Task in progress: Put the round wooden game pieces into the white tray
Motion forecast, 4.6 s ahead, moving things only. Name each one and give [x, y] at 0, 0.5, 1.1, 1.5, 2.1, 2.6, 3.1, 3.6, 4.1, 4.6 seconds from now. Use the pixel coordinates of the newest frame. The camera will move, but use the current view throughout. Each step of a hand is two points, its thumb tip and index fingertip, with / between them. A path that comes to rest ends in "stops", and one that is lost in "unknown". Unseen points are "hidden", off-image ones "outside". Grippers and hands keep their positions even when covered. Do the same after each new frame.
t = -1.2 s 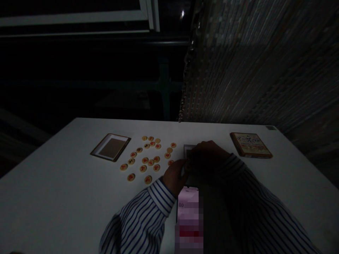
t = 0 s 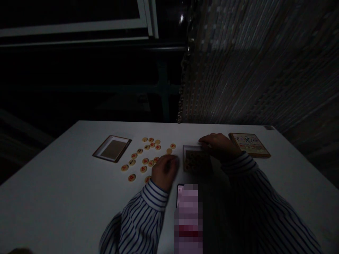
round wooden game piece: [169, 151] [169, 151] hidden hidden hidden hidden [158, 151] [158, 153] [158, 155] [161, 154]
left hand: [175, 161]/[176, 159] [144, 146]/[143, 143] [152, 156]/[151, 149] [155, 158]/[155, 151] [156, 158]/[156, 150] [157, 157]/[156, 148] [159, 155]/[158, 149] [160, 156]/[159, 151] [160, 157]/[157, 151] [162, 159]/[160, 151]
right hand: [203, 145]/[200, 142] [197, 144]/[194, 142] [176, 151]/[171, 148] [168, 152]/[170, 151] [166, 149]/[168, 150] [158, 150]/[157, 149] [156, 151]/[156, 150] [158, 150]/[158, 150] [169, 145]/[167, 143] [181, 143]/[178, 141]

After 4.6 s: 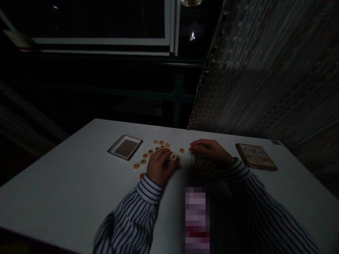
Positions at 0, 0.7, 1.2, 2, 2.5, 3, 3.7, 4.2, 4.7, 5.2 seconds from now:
round wooden game piece: [173, 157] [187, 157] [194, 158] hidden hidden hidden hidden hidden hidden hidden
left hand: [175, 160]/[173, 154] [188, 161]/[186, 154] [194, 160]/[193, 155] [192, 163]/[191, 158] [192, 162]/[192, 157] [189, 157]/[189, 155] [189, 162]/[188, 157] [199, 171]/[198, 161] stops
right hand: [194, 148]/[191, 146] [200, 151]/[197, 149] [203, 149]/[200, 148] [198, 157]/[194, 155] [198, 157]/[194, 156] [194, 157]/[190, 155] [196, 153]/[193, 150] [197, 158]/[197, 155] [197, 159]/[199, 159] [197, 162]/[200, 161]

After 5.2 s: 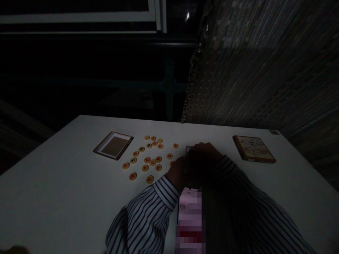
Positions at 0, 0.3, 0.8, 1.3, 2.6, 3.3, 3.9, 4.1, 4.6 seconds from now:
left hand: [193, 168]/[193, 159] [194, 167]/[193, 160] [193, 169]/[192, 158] [193, 168]/[194, 159] [178, 158]/[176, 148] [144, 145]/[142, 140] [147, 154]/[146, 145] stops
right hand: [192, 158]/[195, 156] [192, 158]/[194, 157] [191, 159]/[193, 157] [191, 159]/[193, 159] [200, 145]/[197, 143] [200, 137]/[197, 134] [166, 139]/[165, 137] [163, 140]/[160, 139] [160, 142]/[158, 142]

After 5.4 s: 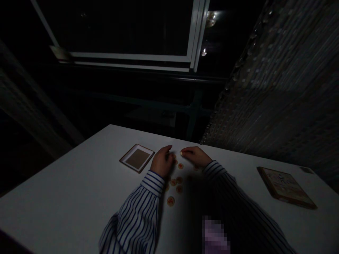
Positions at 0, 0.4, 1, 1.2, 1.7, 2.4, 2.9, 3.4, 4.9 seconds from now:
round wooden game piece: [182, 152] [181, 151] [180, 153] [180, 154] [180, 152] [182, 152] [184, 153] [190, 157] [208, 159]
left hand: [171, 154]/[172, 146] [174, 154]/[175, 147] [177, 153]/[178, 150] [179, 153]/[178, 150] [179, 152]/[177, 149] [181, 152]/[180, 149] [185, 153]/[183, 150] [190, 157]/[188, 153] [211, 160]/[207, 157]
right hand: [182, 154]/[180, 153] [183, 151]/[180, 150] [182, 151]/[179, 152] [182, 152]/[180, 153] [183, 150]/[181, 151] [193, 148]/[189, 148] [200, 151]/[196, 151] [205, 157]/[201, 157] [215, 162]/[211, 158]

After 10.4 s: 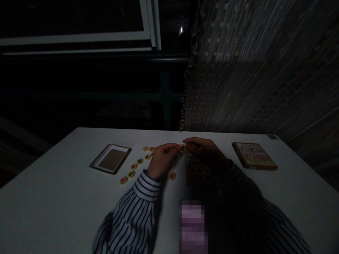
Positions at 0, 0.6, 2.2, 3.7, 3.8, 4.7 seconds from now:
left hand: [180, 147]/[182, 147] [179, 146]/[180, 146] [181, 155]/[180, 151] [182, 159]/[183, 156] [182, 159]/[183, 156] unknown
right hand: [187, 147]/[183, 143] [184, 152]/[181, 143] [193, 158]/[192, 155] [192, 160]/[193, 161] stops

